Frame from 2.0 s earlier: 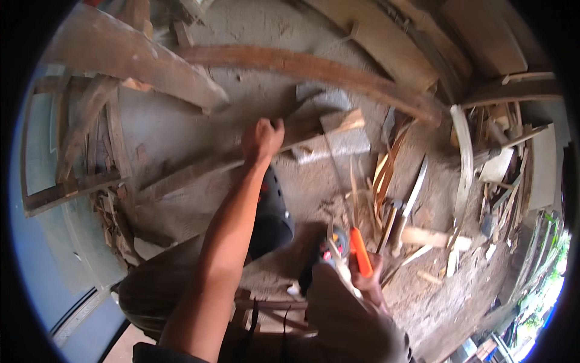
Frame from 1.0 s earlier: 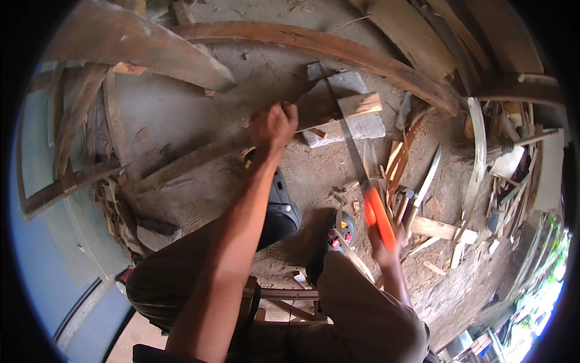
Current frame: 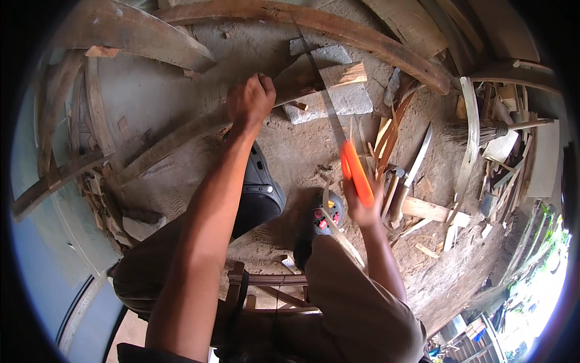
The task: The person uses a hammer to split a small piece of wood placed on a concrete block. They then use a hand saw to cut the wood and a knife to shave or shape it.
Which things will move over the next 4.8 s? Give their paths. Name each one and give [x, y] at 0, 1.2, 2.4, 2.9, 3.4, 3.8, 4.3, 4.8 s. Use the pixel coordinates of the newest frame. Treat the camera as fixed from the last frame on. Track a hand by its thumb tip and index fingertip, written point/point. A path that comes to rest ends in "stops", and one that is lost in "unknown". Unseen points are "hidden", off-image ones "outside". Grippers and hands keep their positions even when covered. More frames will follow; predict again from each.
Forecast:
blue hand saw with orange handle: [336, 127] [374, 138] [382, 132] stops
claw hammer with wooden handle: [392, 189] [392, 189] [371, 154] [342, 88] [318, 88] [321, 80] [342, 77] [342, 90]
left hand: [264, 77]/[261, 85] [256, 72]/[249, 76] [273, 98]/[249, 93] [276, 82]/[244, 94] [277, 78]/[245, 94] [275, 76]/[246, 95] [275, 76]/[247, 94] [273, 83]/[249, 98]
right hand: [348, 187]/[350, 193] [357, 200]/[374, 189] [354, 180]/[365, 169] [324, 115]/[338, 102] [313, 112]/[324, 116] [314, 111]/[324, 115] [317, 102]/[326, 108] [324, 111]/[327, 123]

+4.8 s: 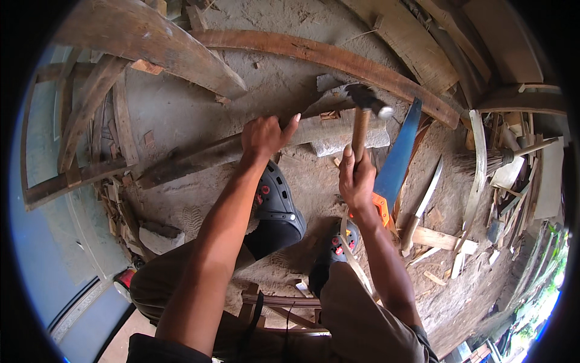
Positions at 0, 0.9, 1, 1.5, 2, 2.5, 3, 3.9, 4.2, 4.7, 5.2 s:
long notched wooden beam: [265, 140] [262, 144] [262, 144] [264, 144] [260, 144] [271, 150] [265, 153] [264, 157] [267, 157] [266, 157] [261, 158]
claw hammer with wooden handle: [361, 127] [353, 124] [374, 138] [341, 135] [372, 150] [377, 177] [359, 152] [355, 145] [364, 148] [361, 128] [414, 50]
left hand: [298, 118]/[273, 128] [292, 122]/[273, 130] [293, 122]/[275, 129] [293, 122]/[274, 131] [295, 128]/[271, 125] [297, 156]/[275, 139] [297, 158]/[272, 133] [306, 162]/[278, 132] stops
right hand: [344, 147]/[346, 157] [340, 152]/[342, 160] [344, 157]/[342, 162] [336, 157]/[340, 166] [378, 171]/[359, 185] [379, 194]/[360, 208] [360, 176]/[344, 185] [360, 173]/[359, 179] [364, 174]/[363, 175] [351, 178]/[355, 173] [392, 112]/[365, 126]

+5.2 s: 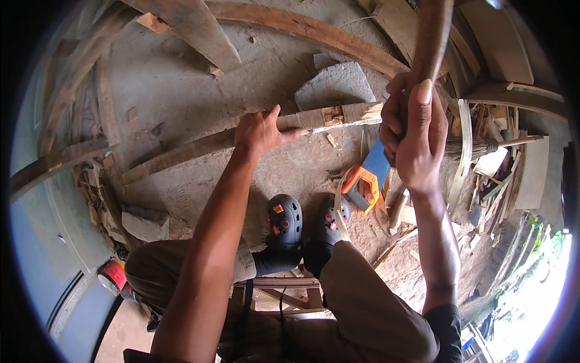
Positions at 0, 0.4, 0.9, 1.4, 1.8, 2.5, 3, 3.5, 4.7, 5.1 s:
long notched wooden beam: [257, 132] [257, 133] [265, 129] [263, 128] [260, 121] [259, 118] [262, 117] [262, 115] [253, 115] [257, 115]
claw hammer with wooden handle: [431, 41] [351, 128] [370, 141] [356, 142] [348, 133] [337, 143] [337, 149] [334, 150] [330, 157] [325, 149]
left hand: [303, 136]/[273, 109] [305, 136]/[276, 110] [298, 139]/[272, 110] [301, 128]/[275, 105] [301, 124]/[272, 96] [298, 122]/[268, 93] [297, 119]/[270, 90] [301, 122]/[274, 95] [295, 122]/[268, 93] [298, 120]/[270, 91]
right hand: [412, 90]/[380, 101] [354, 150]/[349, 170] [373, 166]/[355, 180] [349, 161]/[345, 171] [339, 152]/[341, 162] [338, 165]/[343, 170] [338, 167]/[343, 172] [334, 171]/[339, 172] [328, 176]/[334, 184] [334, 170]/[335, 181]

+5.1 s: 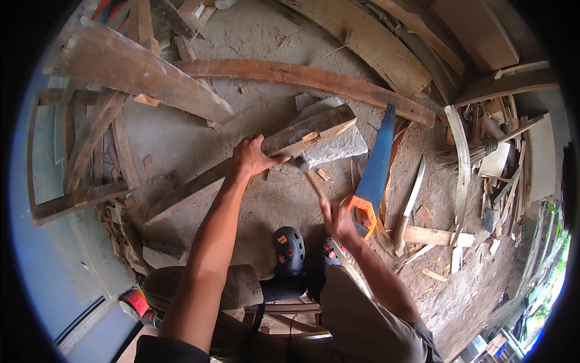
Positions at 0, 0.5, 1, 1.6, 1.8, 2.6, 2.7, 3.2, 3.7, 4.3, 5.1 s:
claw hammer with wooden handle: [314, 183] [342, 157] [388, 176] [360, 167] [323, 192] [380, 145] [371, 152] [376, 151] [359, 167] [390, 157] [328, 194]
right hand: [323, 202]/[328, 211] [333, 184]/[333, 194] [340, 181]/[337, 188] [337, 180]/[335, 189] [330, 207]/[333, 221] [357, 183]/[339, 191] [343, 166]/[335, 181] [355, 187]/[333, 186] [346, 198]/[331, 197] [353, 188]/[337, 194] [335, 206]/[336, 220]

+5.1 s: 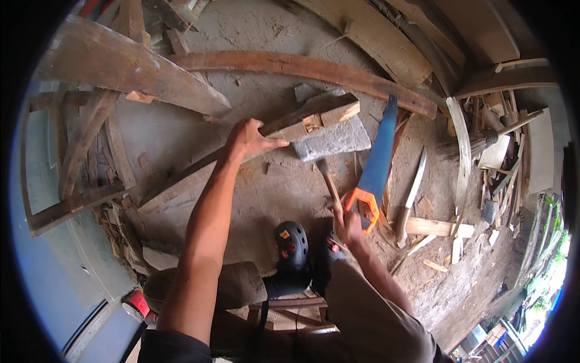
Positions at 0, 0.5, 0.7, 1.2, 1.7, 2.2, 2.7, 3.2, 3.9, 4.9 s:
claw hammer with wooden handle: [331, 187] [328, 164] [348, 172] [325, 191] [319, 158] [321, 143] [327, 136] [331, 135] [325, 147] [320, 142]
left hand: [283, 147]/[259, 126] [282, 145]/[260, 127] [285, 148]/[263, 128] [282, 146]/[261, 124] [278, 141]/[256, 120] [276, 139]/[255, 118] [281, 140]/[260, 123] [280, 138]/[262, 128] stops
right hand: [338, 200]/[339, 213] [334, 182]/[334, 199] [348, 194]/[341, 217] [332, 206]/[332, 221] [326, 181]/[330, 197] [324, 171]/[327, 185] [329, 162]/[328, 175] [328, 173]/[334, 178] [338, 174]/[340, 182] [329, 170]/[338, 173]

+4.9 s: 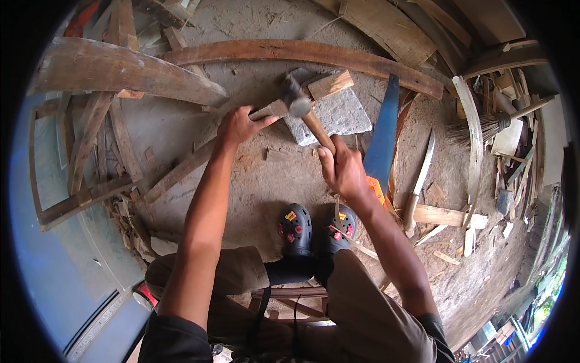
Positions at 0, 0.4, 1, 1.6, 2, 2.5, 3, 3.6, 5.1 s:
long notched wooden beam: [245, 128] [243, 126] [256, 147] [251, 149] [253, 149] [253, 148] [257, 147] [254, 148] [252, 149]
claw hammer with wooden handle: [313, 124] [341, 150] [361, 167] [364, 161] [357, 160] [339, 133] [342, 141] [346, 141] [353, 160]
left hand: [278, 120]/[257, 117] [272, 119]/[255, 111] [280, 142]/[266, 133] [281, 132]/[262, 129] [282, 131]/[262, 128] [280, 130]/[262, 125] [281, 129]/[263, 128] [277, 129]/[259, 127] [292, 145]/[266, 125]
right hand: [323, 153]/[335, 156] [347, 176]/[350, 189] [364, 198]/[352, 208] [348, 181]/[348, 171] [344, 169]/[346, 173] [337, 160]/[343, 166] [344, 157]/[344, 165] [338, 166]/[343, 171] [358, 183]/[350, 191]

